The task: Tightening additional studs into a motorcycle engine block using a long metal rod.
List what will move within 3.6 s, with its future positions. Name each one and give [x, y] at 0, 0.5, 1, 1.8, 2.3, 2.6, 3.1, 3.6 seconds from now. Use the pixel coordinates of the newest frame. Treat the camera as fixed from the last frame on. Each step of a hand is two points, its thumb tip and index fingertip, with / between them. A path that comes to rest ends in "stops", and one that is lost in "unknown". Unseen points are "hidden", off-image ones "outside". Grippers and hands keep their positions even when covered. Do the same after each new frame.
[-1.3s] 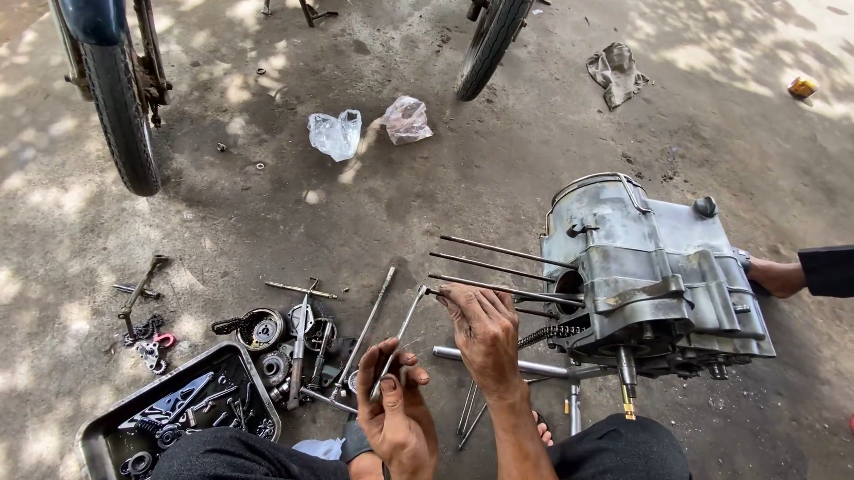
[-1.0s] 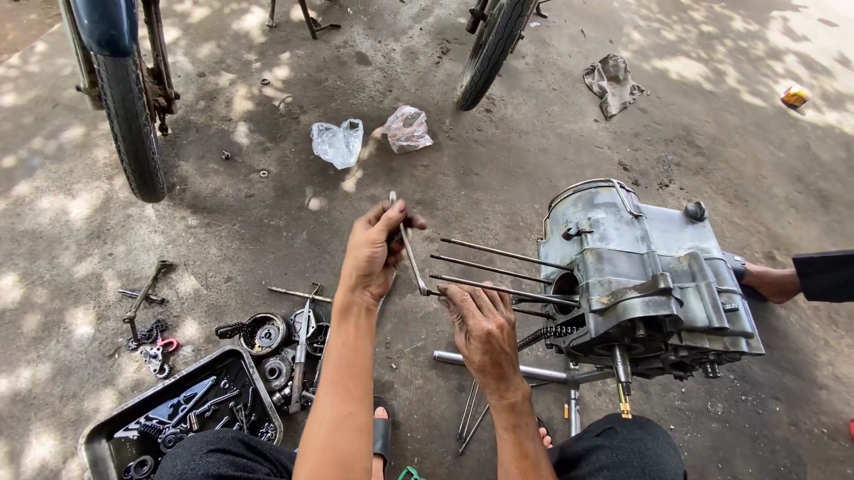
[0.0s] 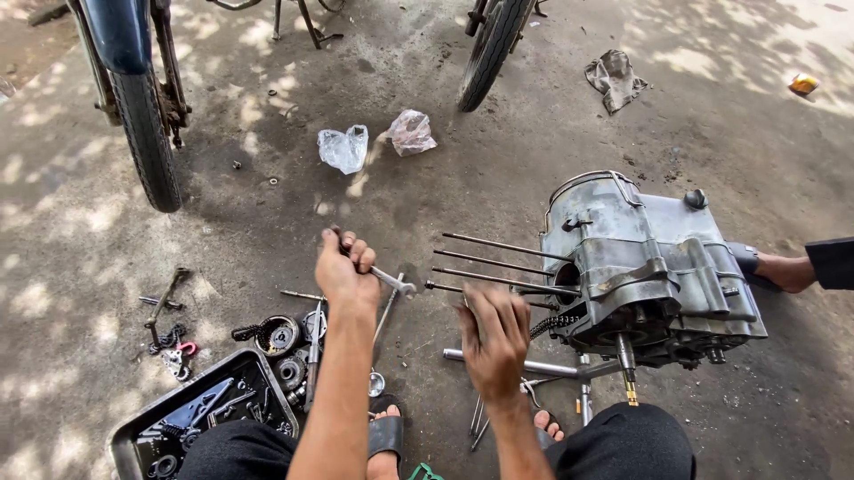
small silver wrench: [383, 276] [220, 393] stops
left hand: [325, 232]/[335, 233] [436, 302]/[443, 284] [433, 289]/[430, 294] [433, 290]/[423, 290] [434, 287]/[418, 296] [438, 297]/[434, 283] [436, 292]/[440, 270] [436, 290]/[437, 276]
right hand: [460, 310]/[463, 302] [481, 302]/[480, 291] [479, 300]/[484, 282] [475, 305]/[478, 292] [478, 305]/[483, 288] [479, 302]/[475, 299] [485, 303]/[480, 299] [478, 302]/[479, 298]

